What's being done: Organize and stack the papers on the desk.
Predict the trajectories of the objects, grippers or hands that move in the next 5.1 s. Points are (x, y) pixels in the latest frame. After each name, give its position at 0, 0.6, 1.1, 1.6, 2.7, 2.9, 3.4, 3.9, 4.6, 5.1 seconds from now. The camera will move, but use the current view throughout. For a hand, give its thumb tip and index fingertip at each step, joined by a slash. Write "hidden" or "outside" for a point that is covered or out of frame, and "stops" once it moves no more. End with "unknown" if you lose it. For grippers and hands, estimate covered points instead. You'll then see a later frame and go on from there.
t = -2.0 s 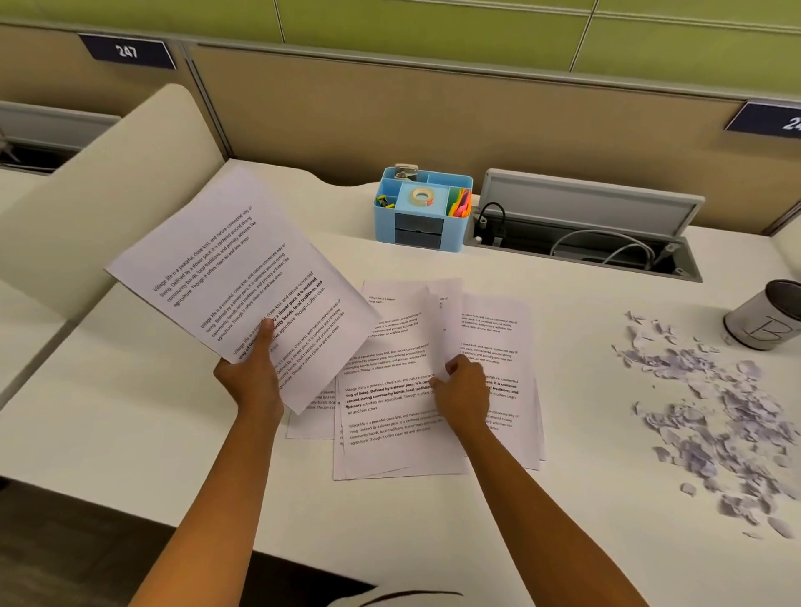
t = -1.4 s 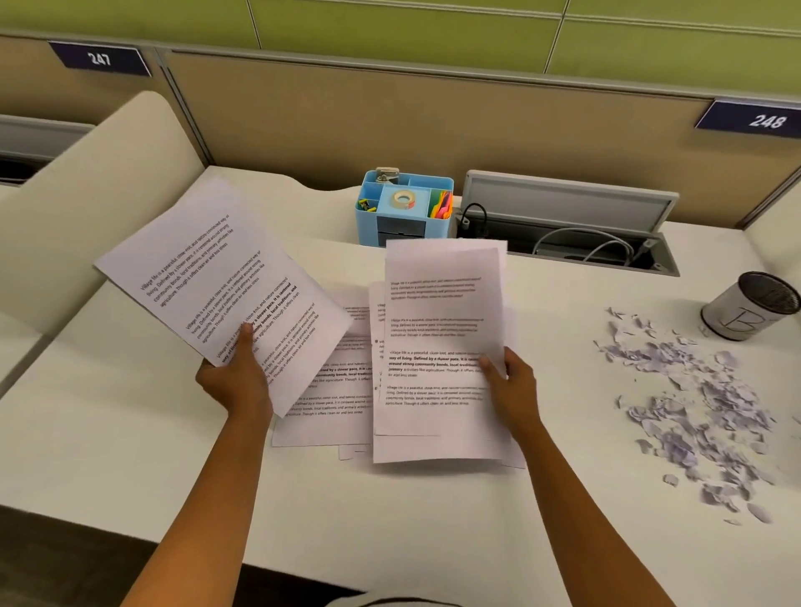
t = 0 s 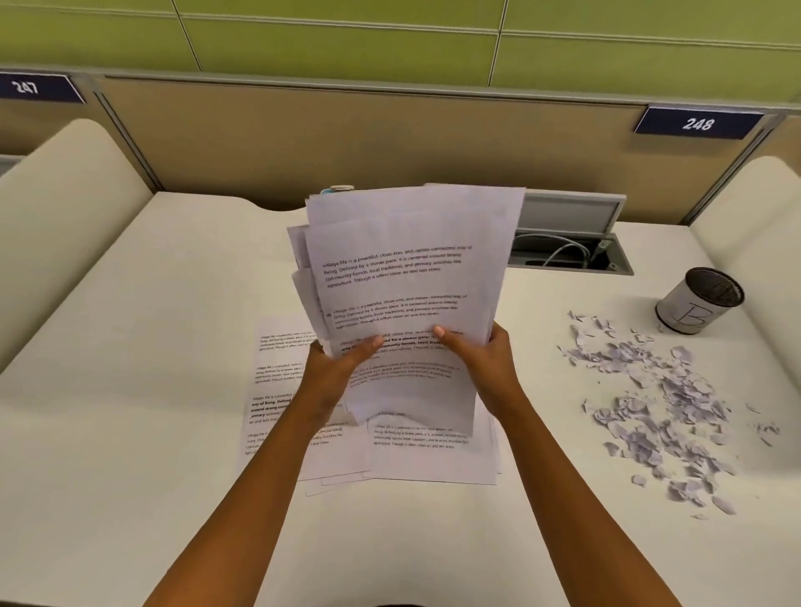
stack of printed papers: (408, 307) (412, 340) (411, 344) (412, 354) (508, 335) (523, 328) (525, 334) (554, 332) (569, 335) (577, 335)
bunch of printed sheets: (282, 388) (282, 388) (282, 388) (282, 388) (305, 400) (303, 402) (291, 399) (379, 396) (396, 396) (400, 393)
left hand: (381, 338)/(360, 316) (386, 327)/(372, 304) (386, 337)/(370, 315) (395, 364)/(373, 336) (326, 385)/(293, 377) (357, 385)/(303, 372) (350, 390)/(326, 381) (429, 379)/(422, 387) (389, 393)/(329, 367) (376, 370)/(345, 371)
right hand: (438, 329)/(448, 309) (436, 331)/(444, 303) (432, 349)/(441, 320) (432, 368)/(442, 340) (523, 363)/(526, 355) (533, 360)/(536, 355) (538, 365)/(541, 359) (565, 365)/(570, 361) (576, 368)/(582, 360) (583, 369)/(589, 361)

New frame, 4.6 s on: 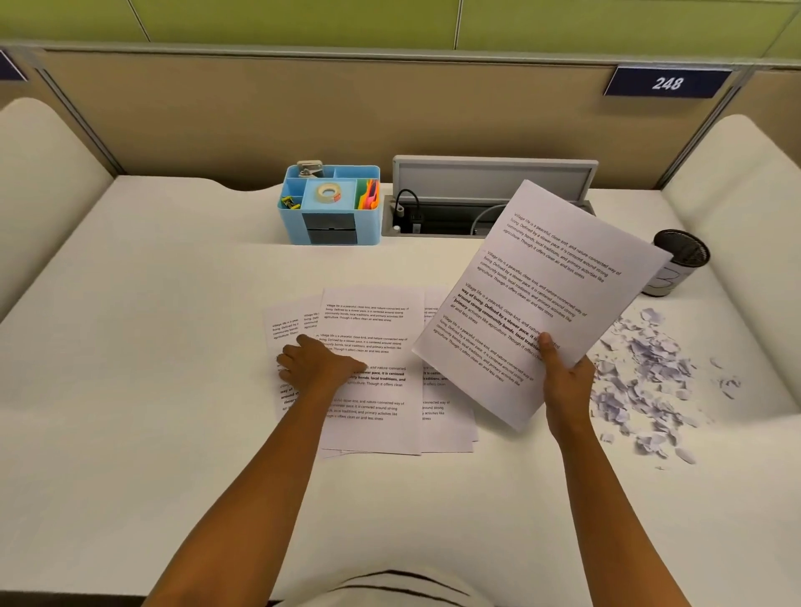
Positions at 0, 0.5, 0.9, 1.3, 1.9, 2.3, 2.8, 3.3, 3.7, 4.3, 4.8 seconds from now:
stack of printed papers: (536, 300) (543, 300) (557, 298) (554, 307) (534, 296) (514, 293) (517, 302) (486, 336) (481, 335) (453, 344) (407, 352)
bunch of printed sheets: (365, 369) (369, 366) (414, 378) (417, 382) (373, 370) (361, 382) (356, 380) (312, 342) (280, 328) (365, 348) hidden
left hand: (365, 369)/(303, 346) (350, 347)/(320, 349) (387, 358)/(371, 353) (395, 367)/(352, 346) (334, 350)/(323, 347) (328, 372)/(312, 366) (319, 363)/(308, 353) (275, 334)/(274, 324) (254, 327)/(257, 318) (331, 332)/(333, 322) (378, 329)/(374, 319)
right hand: (543, 333)/(548, 324) (550, 334)/(555, 326) (559, 334)/(567, 327) (557, 339)/(564, 332) (537, 329)/(540, 322) (521, 326)/(522, 321) (526, 329)/(531, 323) (505, 346)/(506, 340) (501, 344)/(501, 341) (452, 346)/(448, 344) (430, 334)/(432, 326)

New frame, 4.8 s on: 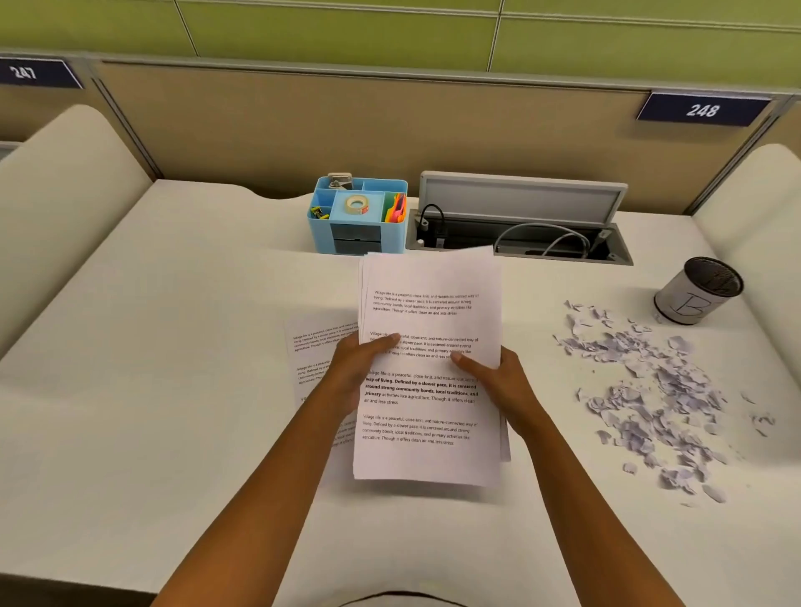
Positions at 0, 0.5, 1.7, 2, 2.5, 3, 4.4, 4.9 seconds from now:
stack of printed papers: (429, 367) (440, 282) (432, 346) (430, 345) (433, 351) (348, 292) (248, 291) (234, 302)
bunch of printed sheets: (320, 369) (320, 369) (320, 369) (320, 369) (320, 369) (320, 369) (413, 388) (430, 380)
left hand: (401, 342)/(397, 332) (406, 296)/(395, 277) (405, 339)/(395, 312) (405, 345)/(393, 313) (412, 366)/(398, 330) (341, 323)/(324, 313) (257, 322)/(232, 324) (246, 327)/(225, 329)
right hand: (454, 350)/(455, 342) (463, 312)/(471, 285) (452, 352)/(462, 322) (451, 351)/(459, 321) (446, 372)/(455, 338) (428, 357)/(460, 337) (457, 391)/(478, 385) (475, 380)/(482, 379)

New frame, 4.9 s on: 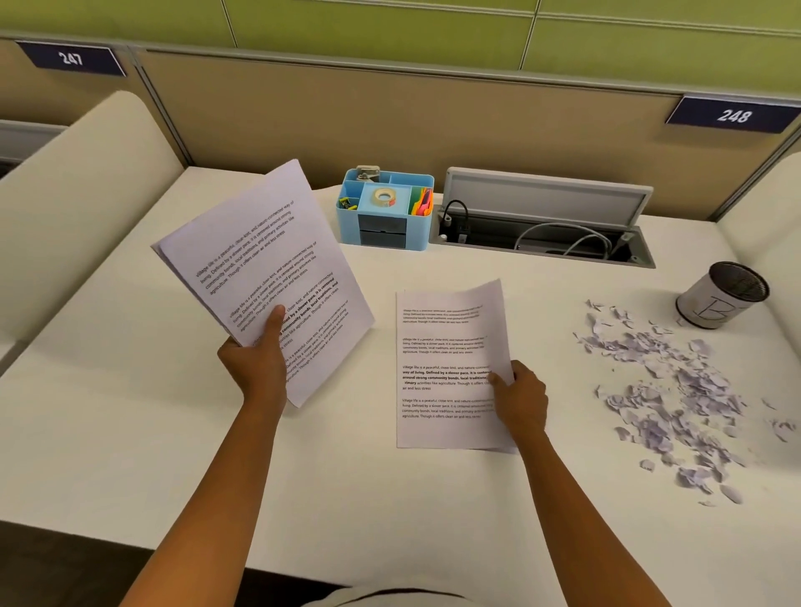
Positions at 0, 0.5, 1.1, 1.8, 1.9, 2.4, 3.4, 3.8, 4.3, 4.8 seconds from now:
stack of printed papers: (272, 282) (325, 297) (425, 340) (451, 282) (448, 306) (446, 317) (457, 312) (459, 322) (458, 312) (475, 325)
bunch of printed sheets: (454, 368) (490, 311) (443, 316) hidden hidden hidden hidden hidden hidden hidden
left hand: (283, 306)/(262, 307) (328, 310)/(314, 305) (373, 312)/(386, 320) (429, 301)/(419, 283) (431, 299)/(419, 273) (425, 303)/(415, 282) (440, 308)/(429, 279) (445, 332)/(432, 299) (448, 351)/(429, 333) (457, 336)/(436, 307)
right hand: (496, 372)/(503, 372) (520, 337)/(515, 331) (481, 325)/(477, 320) (477, 305)/(482, 286) (481, 302)/(487, 279) (473, 318)/(481, 296) (483, 311)/(493, 287) (479, 333)/(489, 309) (482, 341)/(486, 329) (509, 329)/(508, 332)

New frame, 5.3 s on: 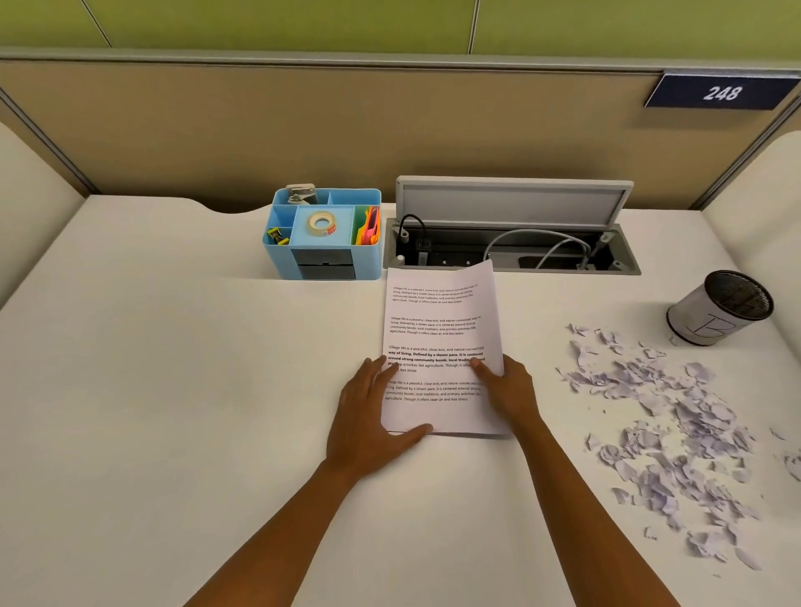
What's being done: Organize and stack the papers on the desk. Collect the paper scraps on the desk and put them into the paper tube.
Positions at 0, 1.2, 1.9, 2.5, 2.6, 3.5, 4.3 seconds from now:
handful of paper scraps: hidden hidden hidden hidden hidden (700, 400) (754, 297)
left hand: (429, 423)/(395, 364) (411, 442)/(385, 386) (500, 426)/(479, 375) (600, 409)/(569, 367) (598, 406)/(565, 365) stops
right hand: (475, 356)/(479, 357) (488, 436)/(522, 409) (570, 420)/(582, 393) (758, 424)/outside (752, 416)/(800, 420) (712, 405)/(698, 394) (756, 290)/(748, 288)

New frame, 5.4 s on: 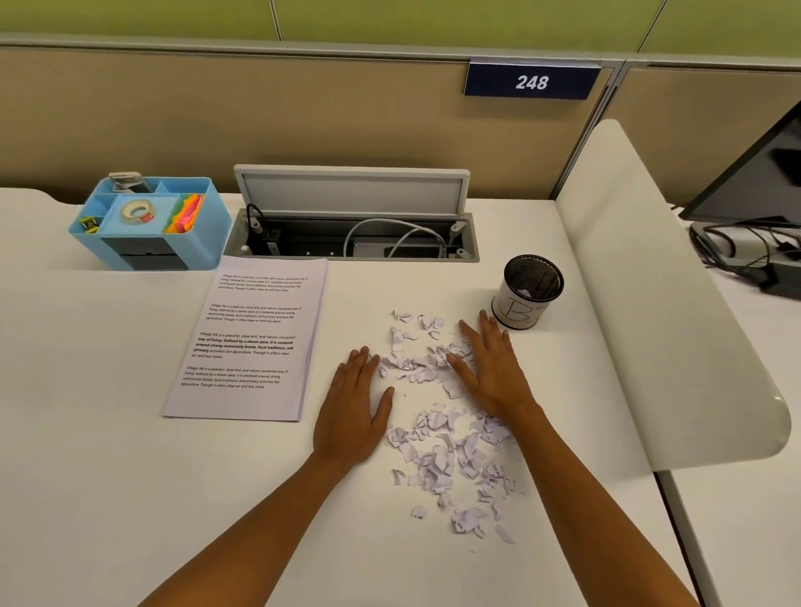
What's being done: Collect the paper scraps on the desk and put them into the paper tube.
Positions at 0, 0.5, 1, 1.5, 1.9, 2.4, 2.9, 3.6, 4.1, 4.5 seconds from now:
pile of paper scraps: (453, 419) (446, 422) (441, 424) (448, 428) (448, 439) (453, 450) (452, 444) (460, 447) stops
handful of paper scraps: hidden hidden hidden hidden hidden hidden (479, 381) (529, 303) (523, 274) hidden
handful of paper scraps: hidden hidden hidden hidden hidden hidden (418, 383) (397, 359) (485, 280) (535, 272)
left hand: (387, 388)/(373, 354) (387, 388)/(372, 353) (394, 365)/(368, 333) (425, 325)/(419, 298) (419, 356)/(428, 333) (423, 391)/(430, 373) (406, 377)/(418, 374) (411, 350)/(409, 343) (498, 277)/(495, 272) (546, 270)/(534, 262)
right hand: (452, 355)/(463, 321) (442, 345)/(450, 317) (448, 368)/(443, 340) (434, 333)/(445, 306) (441, 368)/(434, 341) (449, 391)/(442, 384) (478, 379)/(467, 371) (527, 305)/(527, 299) (533, 274)/(537, 266) (563, 267)/(551, 261)

